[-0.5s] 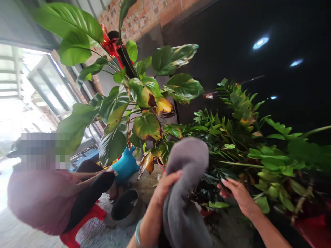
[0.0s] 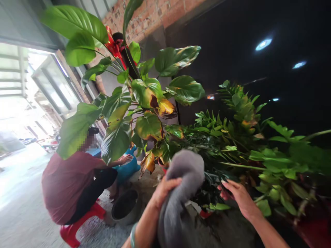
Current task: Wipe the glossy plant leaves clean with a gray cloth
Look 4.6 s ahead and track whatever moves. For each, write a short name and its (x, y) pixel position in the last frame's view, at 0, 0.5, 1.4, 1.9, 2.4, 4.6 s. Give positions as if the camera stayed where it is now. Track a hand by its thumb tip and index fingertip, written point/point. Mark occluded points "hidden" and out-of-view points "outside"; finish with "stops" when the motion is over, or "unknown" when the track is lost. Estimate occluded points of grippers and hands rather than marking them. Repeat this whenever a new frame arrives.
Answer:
gray cloth: (180, 195) (179, 202) (183, 198) (182, 185) (182, 176) (180, 171)
left hand: (182, 180)/(184, 178) (182, 189)/(183, 187) (184, 180)/(185, 183) (177, 174)/(179, 174) (177, 175)/(177, 168) (175, 160)/(175, 160)

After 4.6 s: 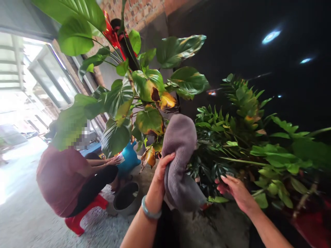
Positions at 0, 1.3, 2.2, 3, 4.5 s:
gray cloth: (180, 164) hidden (180, 171) (203, 195) (189, 164)
right hand: (217, 176)/(218, 180) (219, 177)/(220, 179) (219, 177)/(220, 177) (221, 176)/(225, 181) (219, 178)/(221, 180)

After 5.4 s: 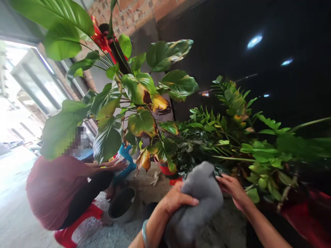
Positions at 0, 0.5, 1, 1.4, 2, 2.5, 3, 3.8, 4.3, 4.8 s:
gray cloth: (198, 202) (190, 202) (177, 202) (166, 163) (169, 170) (170, 175) (189, 191) (199, 184) (196, 168) (177, 164)
left hand: (197, 206)/(200, 195) (188, 202)/(190, 192) (178, 188)/(179, 179) (165, 159)/(164, 157) (168, 164)/(166, 164) (166, 167)/(166, 166) (186, 186)/(188, 173) (202, 180)/(202, 174) (196, 168)/(197, 160) (177, 160)/(178, 153)

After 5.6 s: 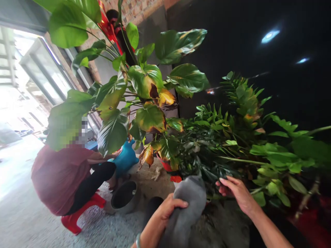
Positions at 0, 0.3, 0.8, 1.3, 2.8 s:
gray cloth: (187, 209) (173, 160) (177, 172) (188, 188) (208, 192)
left hand: (186, 202)/(189, 196) (173, 158)/(172, 156) (174, 164)/(175, 162) (182, 180)/(185, 168) unknown
right hand: (217, 179)/(219, 184) (215, 178)/(218, 182) (216, 178)/(218, 182) (216, 177)/(218, 182) (221, 187)/(209, 187)

